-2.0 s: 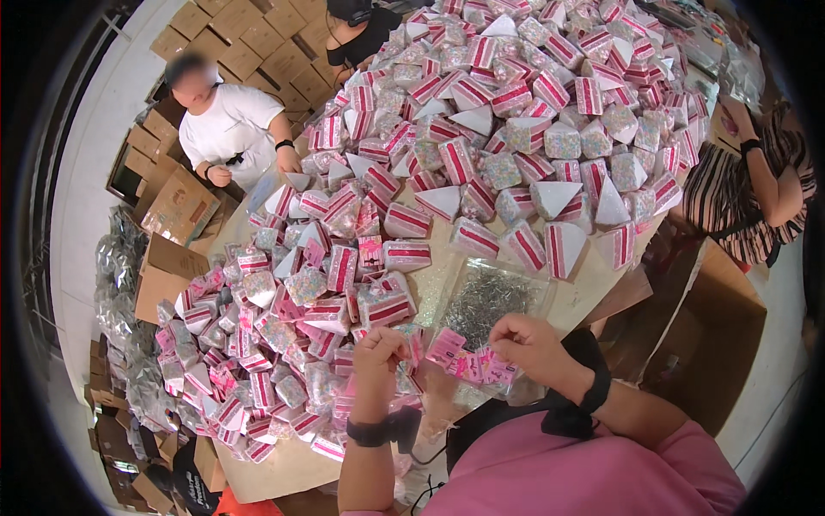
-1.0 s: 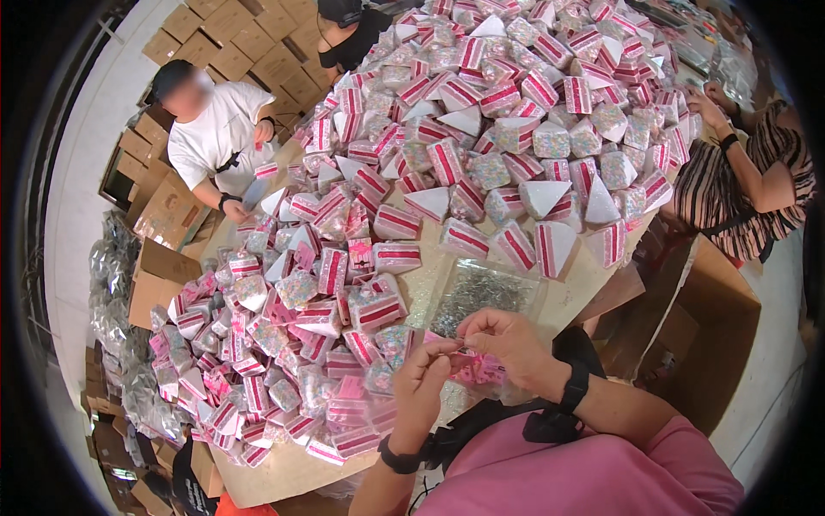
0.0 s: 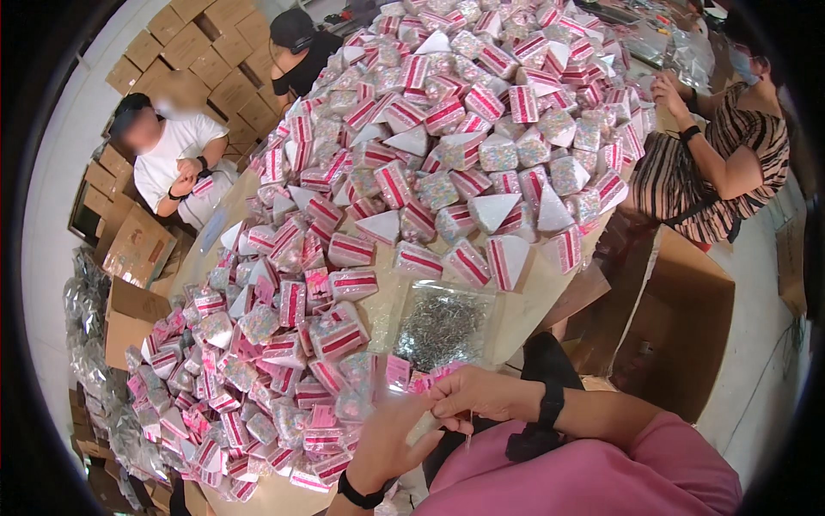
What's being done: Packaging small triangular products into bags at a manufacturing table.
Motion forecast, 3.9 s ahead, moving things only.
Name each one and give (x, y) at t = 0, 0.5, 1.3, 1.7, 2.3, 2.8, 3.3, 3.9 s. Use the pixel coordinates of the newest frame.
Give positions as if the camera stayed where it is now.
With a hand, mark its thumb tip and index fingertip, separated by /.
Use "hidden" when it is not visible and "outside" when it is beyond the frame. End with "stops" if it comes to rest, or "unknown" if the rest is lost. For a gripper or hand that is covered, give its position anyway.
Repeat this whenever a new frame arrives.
pink paper tag: (469, 432) hidden hidden (599, 368) (586, 370) (580, 378) (594, 378) (576, 384)
wrapped triangular cake-slice toy: (563, 250) (563, 250) (541, 258) (528, 262) hidden hidden hidden hidden
wrapped triangular cake-slice toy: (553, 212) (553, 212) (553, 212) (553, 212) (553, 212) (553, 212) (560, 224) (442, 345)
left hand: (438, 433)/(432, 401) (462, 375)/(466, 385) (576, 240)/(563, 227) (519, 262)/(509, 245) (197, 357)/(221, 335) (559, 285)/(550, 237) (562, 247)/(562, 217) (385, 351)/(441, 325)
right hand: (432, 409)/(436, 416) (470, 391)/(474, 382) (591, 359)/(590, 360) (592, 338)/(591, 340) (579, 336)/(579, 337) (572, 347)/(571, 349) (592, 345)/(590, 347) (568, 351)/(566, 353)

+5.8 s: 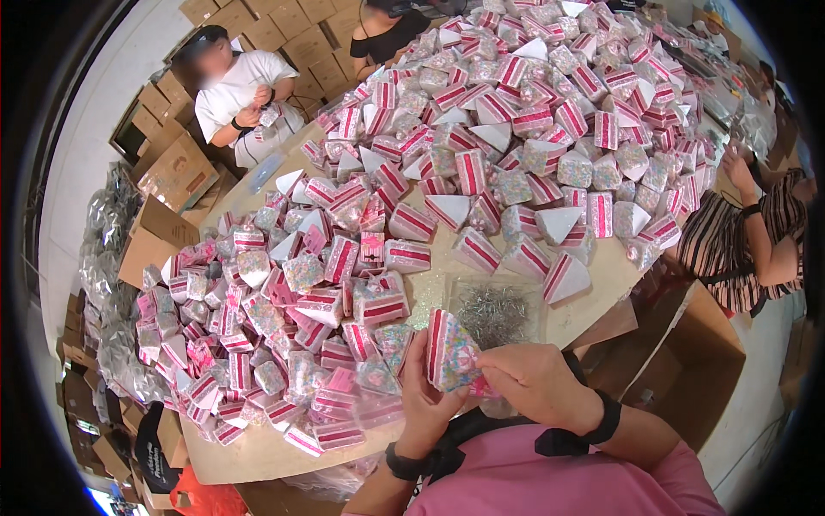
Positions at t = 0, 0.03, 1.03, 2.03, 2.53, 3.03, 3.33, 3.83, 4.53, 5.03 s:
right hand: (489, 373)/(482, 363) (490, 373)/(482, 363) (487, 383)/(491, 373) (487, 383)/(492, 376) (487, 378)/(487, 363) (488, 374)/(492, 368) (488, 372)/(494, 368) (490, 366)/(495, 364) (487, 365)/(487, 360) (489, 368)/(488, 363)

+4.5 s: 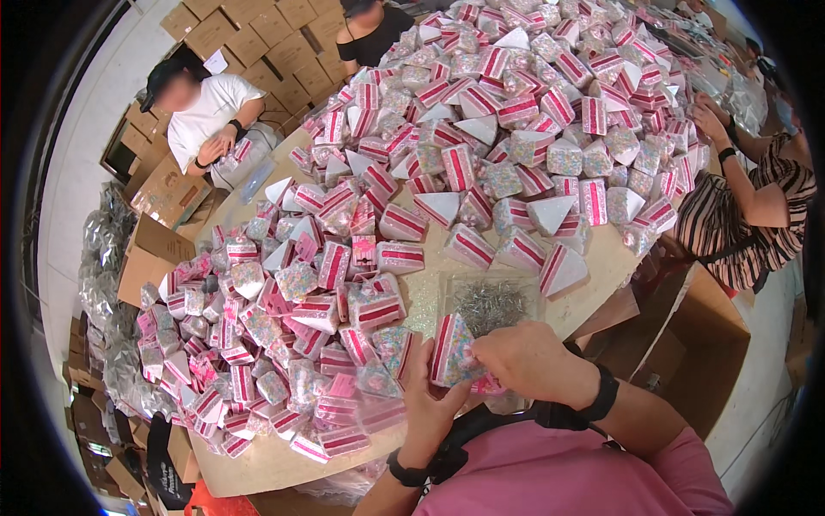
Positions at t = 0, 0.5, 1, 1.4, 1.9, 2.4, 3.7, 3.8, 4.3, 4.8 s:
pink paper tag: (485, 384) (485, 384) (483, 381) (481, 383) (495, 385) (444, 371) hidden hidden hidden hidden
wrapped triangular cake-slice toy: (454, 350) (449, 350) (445, 350) (444, 355) (450, 357) (385, 355) hidden hidden hidden hidden
left hand: (470, 381)/(430, 341) (468, 382)/(423, 339) (467, 384)/(417, 339) (465, 389)/(418, 342) (465, 391)/(421, 343) (386, 378)/(370, 351) (485, 399)/(487, 389) (483, 398)/(485, 390) (470, 396)/(469, 386) outside/(415, 515)
right hand: (485, 363)/(486, 358) (488, 366)/(486, 361) (484, 365)/(484, 356) (481, 378)/(484, 366) (479, 363)/(480, 360) (479, 378)/(482, 381) (497, 325)/(494, 316) (489, 326)/(485, 317) (486, 299)/(487, 293) (495, 295)/(493, 302)

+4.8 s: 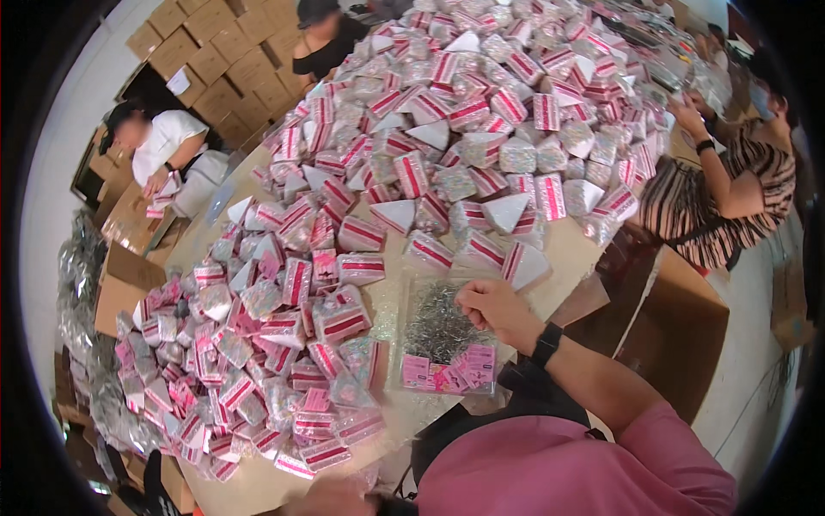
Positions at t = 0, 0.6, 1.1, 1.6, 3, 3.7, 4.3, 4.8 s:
pink paper tag: hidden hidden hidden hidden (427, 349) (449, 372) (466, 385) (447, 373)
left hand: outside outside (413, 343)/(408, 330) (429, 320)/(432, 324) (416, 326)/(423, 337) (439, 350)/(436, 351) (441, 372)/(433, 351) (438, 379)/(434, 378)
right hand: (460, 297)/(459, 304) (451, 307)/(457, 306) (451, 301)/(456, 312) (443, 312)/(442, 319) (463, 335)/(464, 334) (456, 333)/(457, 335) (444, 355)/(441, 367) (450, 376)/(450, 379)

